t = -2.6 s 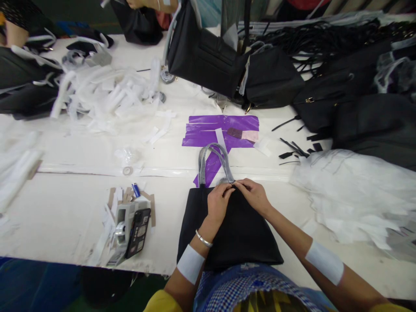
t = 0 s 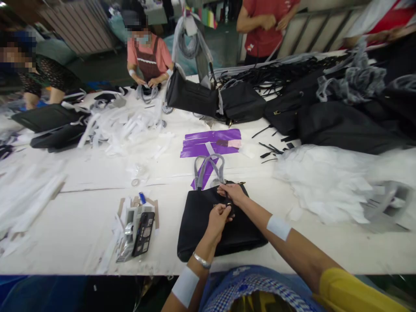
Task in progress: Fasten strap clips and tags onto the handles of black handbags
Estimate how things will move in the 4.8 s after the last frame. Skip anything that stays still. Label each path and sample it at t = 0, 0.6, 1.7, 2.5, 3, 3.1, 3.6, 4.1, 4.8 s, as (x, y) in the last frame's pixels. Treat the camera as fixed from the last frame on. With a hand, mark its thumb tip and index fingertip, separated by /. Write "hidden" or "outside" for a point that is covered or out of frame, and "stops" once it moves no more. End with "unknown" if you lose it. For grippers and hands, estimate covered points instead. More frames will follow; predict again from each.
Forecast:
black handbag with wrapped handles: (221, 222) (218, 232) (221, 244) (222, 249) (223, 250) stops
small white wrapping strip: hidden hidden (234, 234) (222, 263) (227, 258) (223, 262) (228, 270) (225, 267) (224, 268)
left hand: (231, 205)/(229, 209) (232, 216)/(228, 211) (233, 230)/(236, 229) (225, 253)/(223, 255) (226, 249)/(229, 255) (226, 250)/(228, 253) (235, 261)/(230, 261) (232, 254)/(232, 251) (233, 252)/(232, 245)
right hand: (217, 184)/(218, 190) (308, 207)/(311, 203) (245, 234)/(238, 236) (238, 228)/(235, 223) (238, 233)/(234, 228) (238, 232)/(234, 227) (237, 232)/(234, 226) (236, 234)/(233, 229) (234, 235)/(231, 230)

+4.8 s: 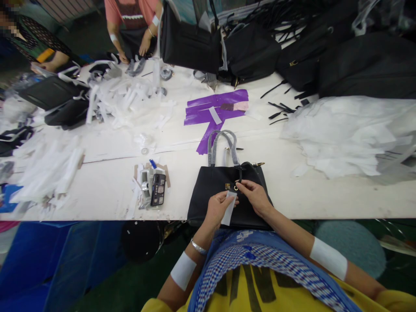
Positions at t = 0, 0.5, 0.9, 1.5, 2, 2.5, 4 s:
small white wrapping strip: (228, 209) (229, 206) (230, 204) (229, 202) (229, 200) (230, 194) (234, 173)
left hand: (236, 197)/(236, 193) (237, 196)/(234, 189) (237, 197)/(233, 188) (236, 193)/(235, 188) (235, 190)/(233, 187) (235, 182)/(234, 181) (237, 162)/(237, 163)
right hand: (237, 184)/(235, 182) (237, 184)/(235, 182) (237, 185)/(235, 181) (237, 184)/(234, 185) (238, 180)/(233, 179) (237, 178)/(234, 178) (239, 165)/(237, 169)

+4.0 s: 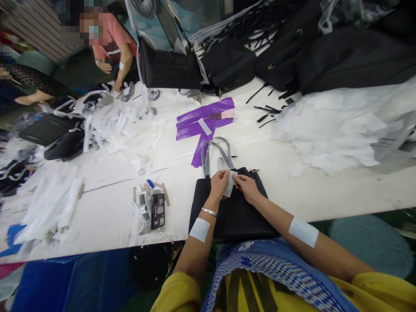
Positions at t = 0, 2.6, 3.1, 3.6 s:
black handbag with wrapped handles: (231, 206) (217, 199) (229, 199) (230, 211)
left hand: (232, 173)/(231, 173) (232, 185)/(232, 186) stops

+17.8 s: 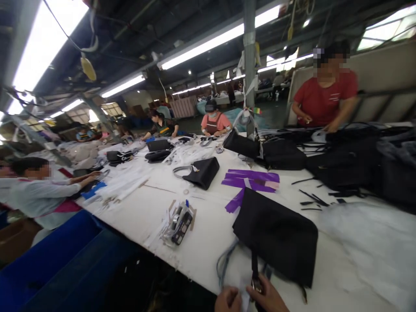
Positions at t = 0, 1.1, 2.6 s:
small white wrapping strip: (244, 295) outside outside
left hand: (244, 294)/(242, 296) (246, 292)/(247, 301) (247, 302)/outside
right hand: (246, 283)/(247, 280) (254, 288)/(248, 286) (258, 269)/(254, 266)

